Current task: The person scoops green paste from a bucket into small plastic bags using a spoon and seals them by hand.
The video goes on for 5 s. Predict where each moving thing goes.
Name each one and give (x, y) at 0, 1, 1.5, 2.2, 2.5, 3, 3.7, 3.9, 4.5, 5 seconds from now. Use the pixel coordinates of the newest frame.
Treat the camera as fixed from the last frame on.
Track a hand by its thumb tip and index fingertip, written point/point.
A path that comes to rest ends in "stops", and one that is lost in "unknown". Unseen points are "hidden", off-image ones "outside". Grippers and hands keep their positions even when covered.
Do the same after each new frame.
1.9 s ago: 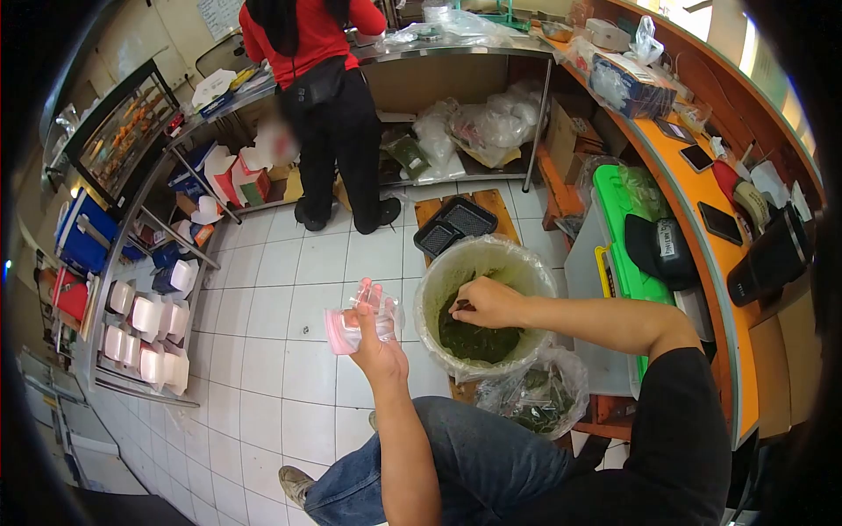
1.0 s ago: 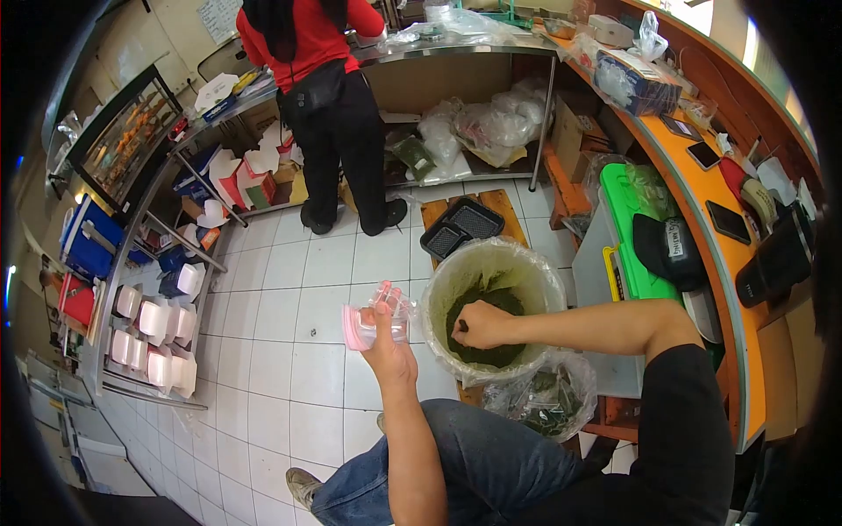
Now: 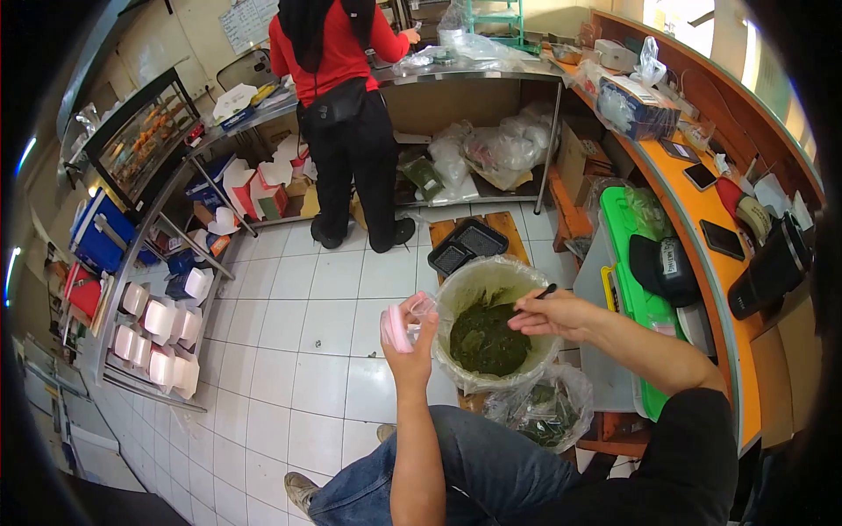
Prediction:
black long-handled spoon: (531, 301) (554, 314) (548, 313) (546, 312) (534, 306) (523, 301) (523, 363) (517, 362) (548, 304) (509, 334)
stack of small pink-edged zip bags: (397, 329) (434, 335) (434, 336) (460, 340) (456, 340) (460, 341) (447, 335) (444, 334) (442, 330) (450, 334)
small clear zip bag: (420, 312) (454, 320) (454, 321) (480, 330) (477, 330) (481, 330) (467, 331) (465, 330) (460, 323) (469, 328)
left hand: (436, 314)/(415, 302) (468, 333)/(445, 311) (468, 332)/(445, 312) (489, 345)/(469, 317) (489, 343)/(467, 315) (490, 343)/(469, 316) (486, 339)/(462, 327) (483, 338)/(458, 325) (478, 333)/(452, 320) (486, 341)/(461, 325)
right hand: (521, 303)/(515, 310) (570, 301)/(563, 307) (568, 302)/(561, 308) (569, 288)/(564, 294) (549, 276)/(542, 285) (516, 278)/(516, 288) (515, 352)/(505, 343) (511, 350)/(507, 336) (564, 284)/(555, 284) (503, 356)/(514, 334)

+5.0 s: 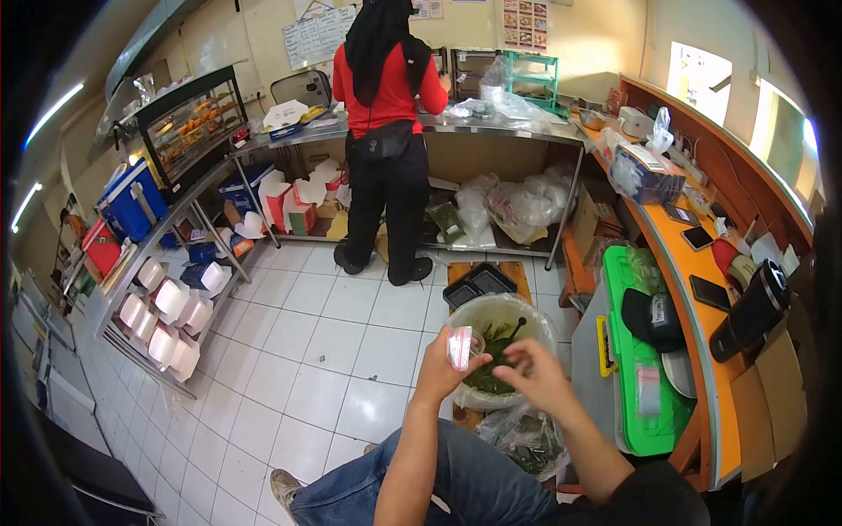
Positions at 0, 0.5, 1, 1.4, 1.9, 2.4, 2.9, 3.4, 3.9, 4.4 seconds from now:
stack of small pink-edged zip bags: (459, 347) (447, 346) (441, 344) (450, 343) (453, 342) (464, 341) (477, 341) (474, 346) (465, 347) (474, 345)
small clear zip bag: (476, 345) (480, 347) (488, 354) (497, 344) (492, 333) (494, 339) (500, 341) (494, 361) (498, 356) (501, 348)
left hand: (489, 357)/(469, 342) (482, 357)/(470, 338) (472, 345)/(466, 341) (472, 346)/(463, 335) (475, 349)/(465, 339) (484, 359)/(473, 324) (489, 357)/(481, 325) (489, 358)/(479, 346) (482, 356)/(472, 345) (489, 359)/(480, 342)
right hand: (502, 369)/(513, 353) (500, 343)/(501, 343) (501, 344)/(509, 333) (512, 339)/(515, 333) (504, 339)/(509, 337) (494, 350)/(499, 347) (494, 348)/(497, 347) (507, 355)/(510, 351) (515, 347)/(519, 344) (501, 350)/(506, 345)

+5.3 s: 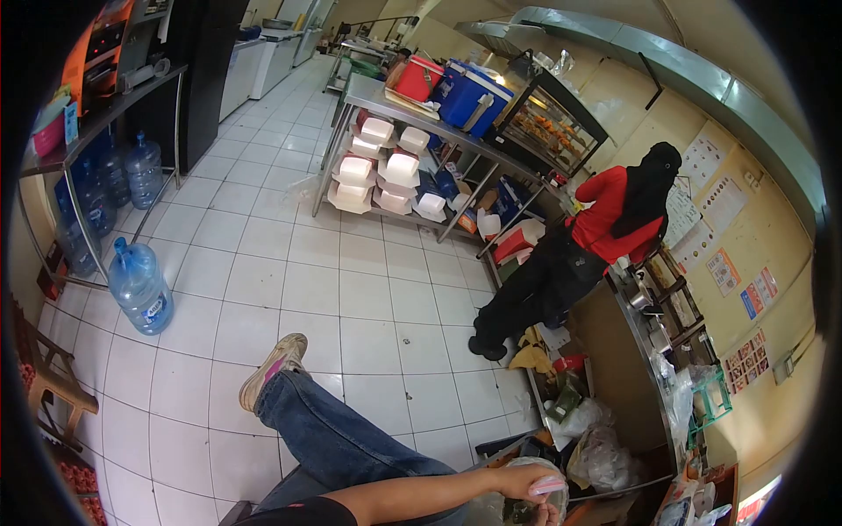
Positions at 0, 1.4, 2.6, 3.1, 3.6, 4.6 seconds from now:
stack of small pink-edged zip bags: (547, 485) (537, 468) (537, 481) (541, 480) (545, 479) (547, 476)
small clear zip bag: (542, 505) outside hidden hidden hidden hidden
left hand: (539, 503)/(559, 484) (546, 482)/(542, 483) (536, 495)/(548, 487) unknown
right hand: (545, 503)/(541, 504) outside (544, 494)/(544, 492) unknown

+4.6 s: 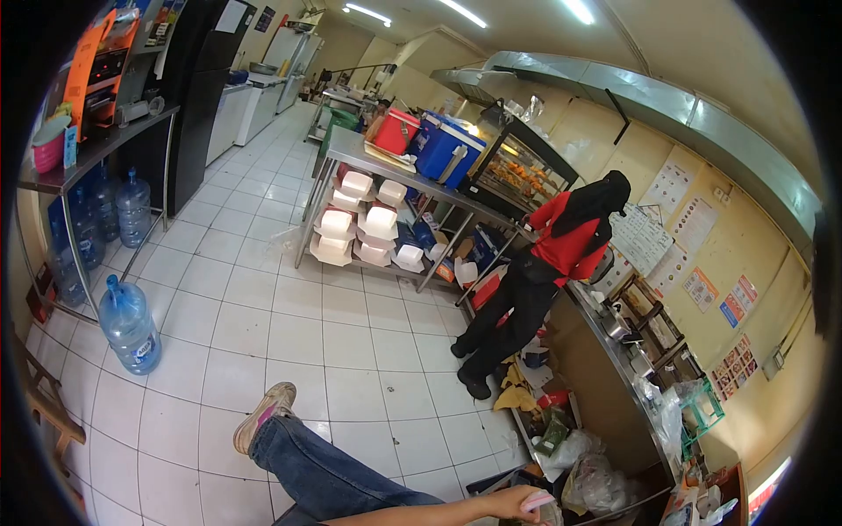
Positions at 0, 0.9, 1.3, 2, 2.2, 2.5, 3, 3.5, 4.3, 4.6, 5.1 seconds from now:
stack of small pink-edged zip bags: (537, 501) (538, 512) (538, 517) (541, 515) (540, 505) (540, 505) (539, 506) (539, 504) (542, 520) (537, 524) (535, 524)

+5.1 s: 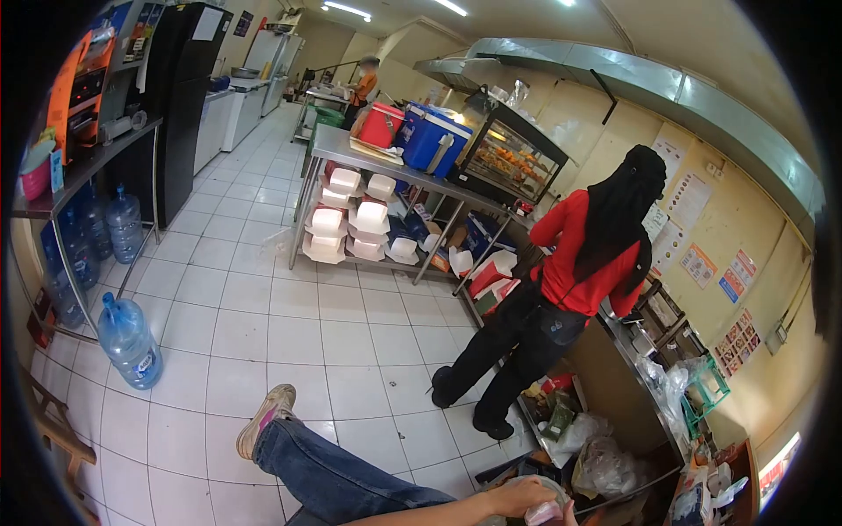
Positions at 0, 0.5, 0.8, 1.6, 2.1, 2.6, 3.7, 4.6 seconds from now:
black long-handled spoon: hidden hidden (570, 513) (540, 517) (526, 519) outside outside outside
stack of small pink-edged zip bags: (543, 513) (537, 517) (538, 508) (529, 475) (532, 476) (530, 476) (531, 473) (531, 483)
small clear zip bag: hidden hidden (548, 514) (549, 480) (550, 482) (548, 483) (548, 480) (547, 489)
left hand: (542, 510)/(545, 505) (539, 518)/(551, 511) (546, 519)/(558, 506) (550, 490)/(550, 476) (551, 492)/(551, 479) (548, 492)/(549, 479) (549, 490)/(545, 479) (544, 500)/(545, 487)
right hand: (571, 502)/(542, 495) (545, 524)/(536, 517) (552, 515)/(538, 508) outside outside (485, 522)/outside outside outside

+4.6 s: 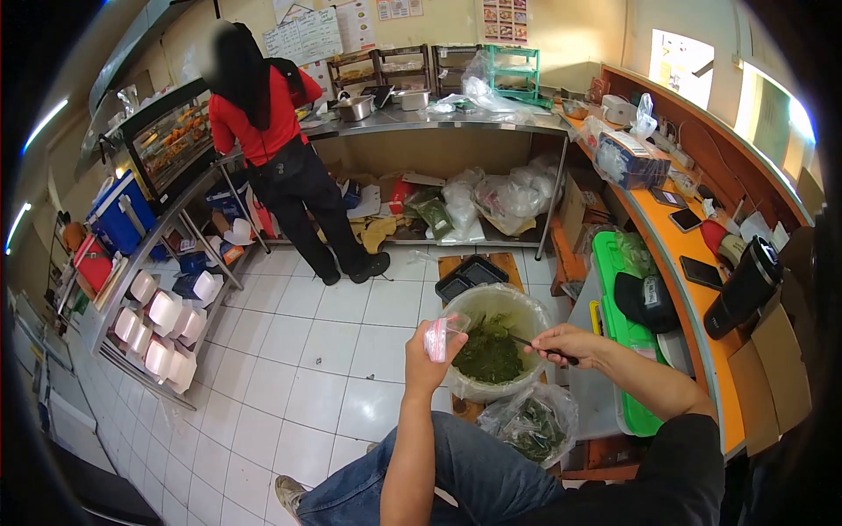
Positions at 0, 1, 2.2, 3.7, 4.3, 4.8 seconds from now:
black long-handled spoon: (537, 346) (532, 330) (479, 335) (516, 301) (480, 327) (480, 327)
stack of small pink-edged zip bags: (435, 341) (451, 344) (462, 342) (443, 338) (451, 343) (435, 339)
small clear zip bag: (455, 326) (469, 333) (477, 342) (460, 333) (472, 340) (469, 339)
left hand: (465, 337)/(452, 326) (476, 346)/(462, 327) (484, 351)/(468, 329) (474, 344)/(457, 331) (477, 349)/(464, 332) (469, 346)/(458, 329)
right hand: (535, 344)/(529, 351) (537, 330)/(532, 337) (499, 331)/(495, 327) (542, 303)/(536, 296) (468, 356)/(481, 343) (487, 340)/(486, 335)

